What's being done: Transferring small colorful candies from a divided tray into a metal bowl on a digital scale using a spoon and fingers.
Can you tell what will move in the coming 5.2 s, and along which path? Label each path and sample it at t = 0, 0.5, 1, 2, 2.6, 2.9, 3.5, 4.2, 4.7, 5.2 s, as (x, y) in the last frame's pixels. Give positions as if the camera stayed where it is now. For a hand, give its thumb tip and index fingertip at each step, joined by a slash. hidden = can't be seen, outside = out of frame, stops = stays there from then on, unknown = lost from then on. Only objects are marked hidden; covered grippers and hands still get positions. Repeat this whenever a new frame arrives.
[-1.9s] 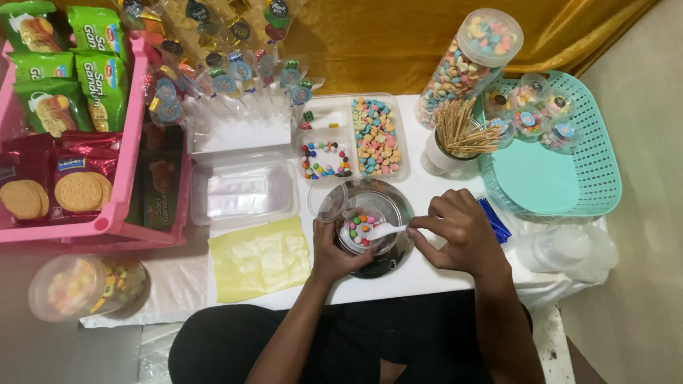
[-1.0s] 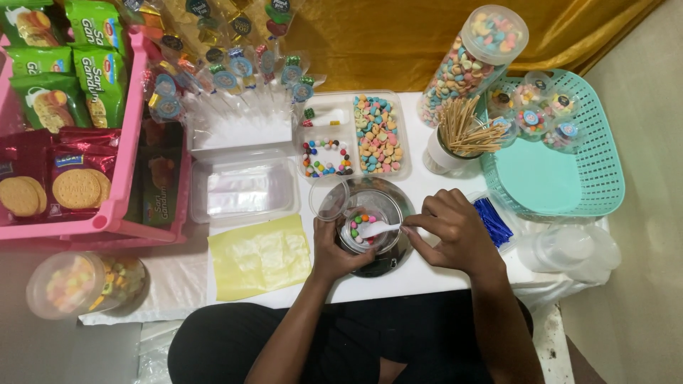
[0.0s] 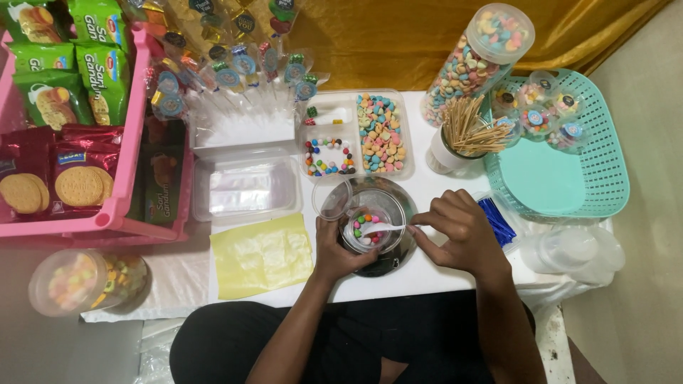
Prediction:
white plastic spoon: (386, 227) (385, 232) (388, 237) (386, 231) (376, 157) (356, 150) (348, 149) (345, 152) (382, 180) (399, 212)
dark blue round candy: hidden hidden hidden hidden hidden hidden hidden (325, 153) (354, 177) (367, 215)
white round candy: hidden hidden hidden hidden hidden hidden hidden hidden (361, 181) (374, 214)
right hand: (409, 225)/(412, 225) (397, 237)/(402, 236) (404, 239)/(411, 239) (408, 229)/(414, 230) (392, 153)/(408, 162) (363, 145)/(382, 151) (362, 145)/(374, 148) (361, 145)/(374, 153) (405, 174)/(418, 188) (417, 203)/(434, 212)

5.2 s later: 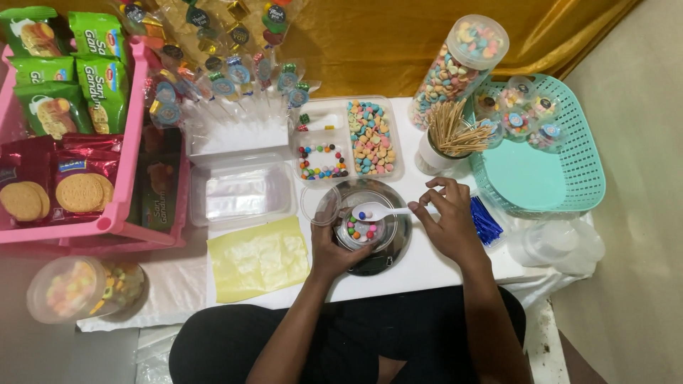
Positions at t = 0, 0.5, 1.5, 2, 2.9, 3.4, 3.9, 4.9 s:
white plastic spoon: (393, 211) (390, 218) (391, 227) (389, 225) (391, 217) (391, 222) (389, 222) (399, 197)
dark blue round candy: (362, 215) hidden hidden hidden (369, 225) stops
right hand: (409, 202)/(425, 210) (408, 212)/(423, 212) (403, 229)/(415, 229) (400, 225)/(411, 224) (409, 215)/(417, 214) (406, 220)/(415, 222) (403, 222)/(413, 223) (426, 194)/(428, 204)

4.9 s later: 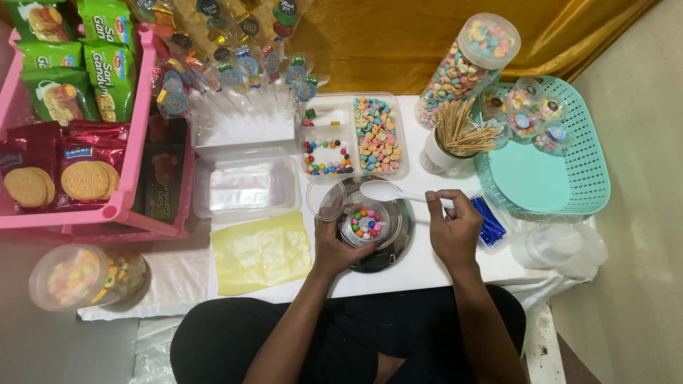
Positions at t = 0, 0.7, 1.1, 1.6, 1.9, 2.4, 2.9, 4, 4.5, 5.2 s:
white plastic spoon: (403, 195) (357, 157) (353, 154) (357, 154) (358, 153) (367, 161) (395, 200) (397, 212) (389, 213) (423, 211)
dark brown round candy: hidden hidden hidden (338, 170) (337, 169) (345, 175) (377, 211) hidden hidden hidden
right hand: (430, 193)/(432, 203) (366, 151)/(374, 148) (361, 140)/(371, 134) (368, 140)/(375, 137) (369, 143)/(374, 142) (382, 153)/(386, 154) (410, 188)/(417, 190) (412, 202)/(425, 204) (407, 206)/(415, 205) (429, 222)/(447, 229)

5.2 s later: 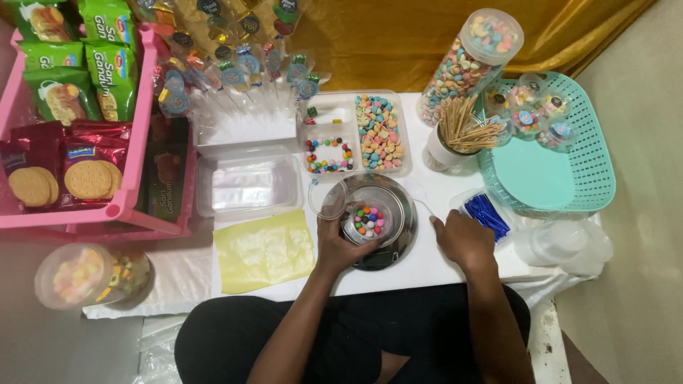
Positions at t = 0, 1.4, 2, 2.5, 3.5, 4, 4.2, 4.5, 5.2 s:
white plastic spoon: (427, 209) hidden hidden (428, 202) (400, 227) (405, 228) (406, 226) (410, 226) (407, 194)
light blue round candy: (315, 181) hidden (376, 215) hidden hidden hidden hidden hidden hidden
left hand: (381, 238)/(343, 195) (381, 246)/(359, 209) (383, 241)/(349, 198) (384, 243)/(352, 200) (388, 241)/(353, 196) (386, 242)/(350, 196) (387, 242)/(351, 196) (388, 242)/(352, 196) (388, 241)/(360, 204)
right hand: (434, 220)/(452, 227) (322, 171)/(319, 167) (377, 235)/(382, 222) (432, 225)/(441, 214) (416, 234)/(417, 235) (422, 234)/(422, 233) (420, 232)/(419, 231) (423, 231)/(421, 231) (418, 201)/(423, 195)

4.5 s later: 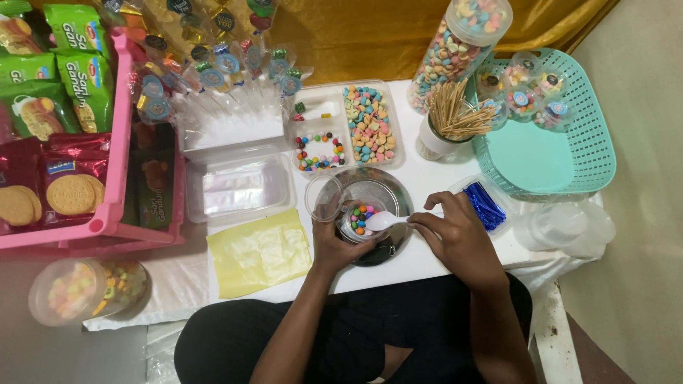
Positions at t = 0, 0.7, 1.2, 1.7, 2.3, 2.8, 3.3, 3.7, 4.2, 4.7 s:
white plastic spoon: (400, 219) (396, 186) (345, 144) (344, 148) (337, 152) (339, 151) (356, 150) (393, 188) (390, 211) (390, 215)
spoonful of blue and brown candies: hidden hidden hidden hidden hidden (316, 161) (329, 158) (365, 194) (363, 217) (358, 228)
right hand: (414, 224)/(412, 223) (407, 192)/(412, 186) (350, 140)/(355, 136) (353, 144)/(356, 140) (341, 150)/(343, 145) (344, 149)/(346, 146) (366, 147)/(369, 142) (406, 184)/(407, 181) (400, 209)/(404, 204) (403, 214)/(408, 212)

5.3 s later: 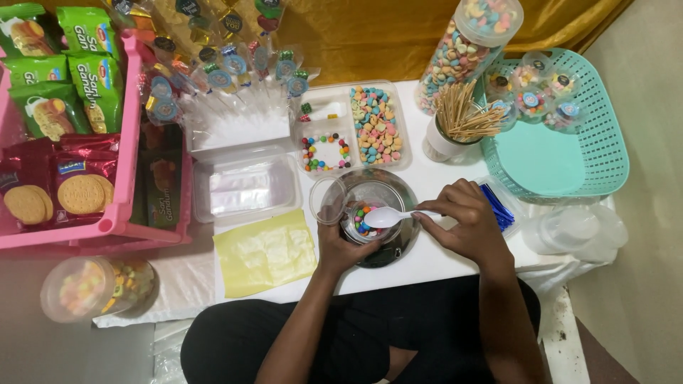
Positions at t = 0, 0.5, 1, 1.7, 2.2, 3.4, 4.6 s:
white plastic spoon: (401, 215) (393, 218) (400, 221) (401, 220) (367, 153) (369, 153) (400, 218)
spoonful of green and blue candies: hidden hidden hidden hidden hidden (344, 161) (362, 225)
right hand: (416, 213)/(419, 210) (402, 217)/(407, 214) (411, 218)/(415, 216) (413, 216)/(418, 213) (380, 154)/(384, 149) (383, 151)/(389, 145) (410, 221)/(423, 216)

